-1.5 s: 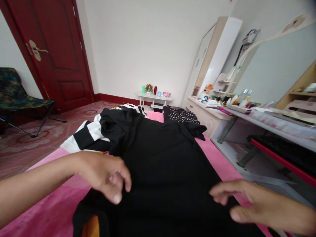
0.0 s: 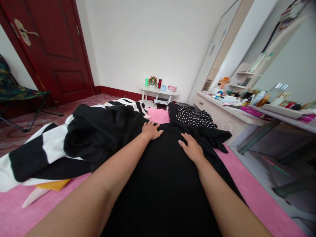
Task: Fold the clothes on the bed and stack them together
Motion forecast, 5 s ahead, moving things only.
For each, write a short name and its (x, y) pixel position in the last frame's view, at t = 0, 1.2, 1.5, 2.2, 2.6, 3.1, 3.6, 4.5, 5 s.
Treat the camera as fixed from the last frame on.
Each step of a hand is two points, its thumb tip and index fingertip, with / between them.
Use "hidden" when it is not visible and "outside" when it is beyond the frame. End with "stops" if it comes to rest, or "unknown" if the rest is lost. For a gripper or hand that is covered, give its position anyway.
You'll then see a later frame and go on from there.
black top with orange lining: (165, 168) (165, 168) (165, 168) (165, 168) (165, 168) (165, 168) (165, 168) (151, 178) (157, 184)
left hand: (164, 130)/(159, 125) (176, 187)/(163, 160) (174, 194)/(174, 171) (166, 136)/(162, 130) (166, 134)/(162, 128) (166, 146)/(162, 135) (159, 177)/(159, 157) (90, 96)/(89, 88) (136, 191)/(143, 179)
right hand: (180, 141)/(181, 134) (178, 164)/(184, 151) (175, 204)/(168, 176) (176, 138)/(180, 132) (176, 134)/(180, 130) (175, 145)/(182, 137) (172, 153)/(176, 144) (191, 149)/(189, 145) (221, 154)/(219, 151)

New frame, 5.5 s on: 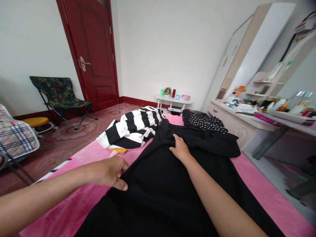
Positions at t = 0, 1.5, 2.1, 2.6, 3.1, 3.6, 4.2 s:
black top with orange lining: (170, 181) (184, 173) (189, 173) (188, 165) (185, 162) (186, 180) (189, 198)
left hand: (126, 189)/(124, 182) (179, 142)/(175, 132) (180, 145)/(176, 137) (181, 145)/(177, 137) (182, 145)/(178, 136) (181, 147)/(177, 138) (182, 154)/(179, 145)
right hand: (172, 148)/(173, 135) (197, 141)/(198, 132) (200, 141)/(199, 141) (191, 128)/(190, 127) (177, 125)/(179, 126) (179, 138)/(178, 131) (187, 171)/(179, 160)

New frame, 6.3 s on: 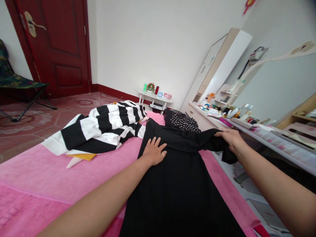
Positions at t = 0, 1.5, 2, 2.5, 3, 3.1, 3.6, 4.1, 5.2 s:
black top with orange lining: (175, 178) (164, 172) (164, 172) (166, 164) (166, 163) (166, 166) (171, 182) stops
left hand: (167, 151)/(167, 144) (155, 143)/(157, 137) (157, 138)/(160, 133) (161, 128)/(162, 124) (157, 126)/(157, 122) (159, 128)/(157, 123) (160, 147)/(158, 131) outside (177, 157)/(175, 145)
right hand: (214, 131)/(214, 129) (181, 199)/(168, 200) (173, 146)/(171, 144) (173, 146)/(173, 144) (177, 146)/(176, 145) (176, 147)/(175, 146) (175, 150)/(174, 146) (182, 191)/(171, 179) (190, 159)/(187, 156)

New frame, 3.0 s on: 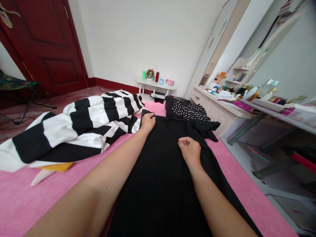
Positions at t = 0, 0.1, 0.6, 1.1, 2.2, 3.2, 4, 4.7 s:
black top with orange lining: (165, 168) (164, 173) outside outside outside hidden (179, 213) (161, 188)
left hand: (155, 118)/(156, 113) (158, 121)/(156, 114) (159, 145)/(156, 125) unknown
right hand: (180, 142)/(179, 141) (180, 142)/(178, 141) (178, 147)/(176, 141) (188, 211)/(172, 194) (198, 162)/(195, 155) unknown

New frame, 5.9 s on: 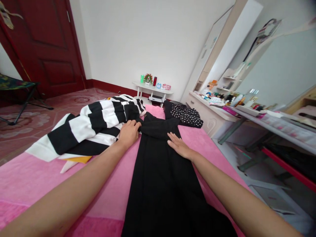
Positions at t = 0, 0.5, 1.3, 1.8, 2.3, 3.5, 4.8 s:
black top with orange lining: (160, 171) (160, 174) (156, 164) (156, 164) (156, 163) (178, 144) (165, 154)
left hand: (137, 129)/(140, 127) (136, 130)/(140, 127) (129, 109)/(127, 99) (108, 83)/(106, 83) (94, 90)/(101, 85) (226, 190)/(223, 202) (158, 129)/(158, 132)

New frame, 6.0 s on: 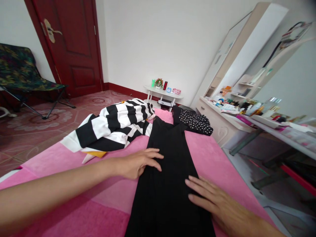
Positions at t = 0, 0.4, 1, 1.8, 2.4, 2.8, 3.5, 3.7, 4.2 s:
black top with orange lining: (170, 174) (180, 177) (172, 141) (170, 147) (170, 144) (179, 117) (178, 155) stops
left hand: (143, 167)/(164, 171) (163, 165)/(163, 164) (165, 125)/(156, 121) (166, 137)/(158, 135) (158, 123)/(154, 120) (165, 99)/(164, 90) (177, 131)/(185, 129) (184, 136)/(184, 127) (181, 139)/(179, 132)

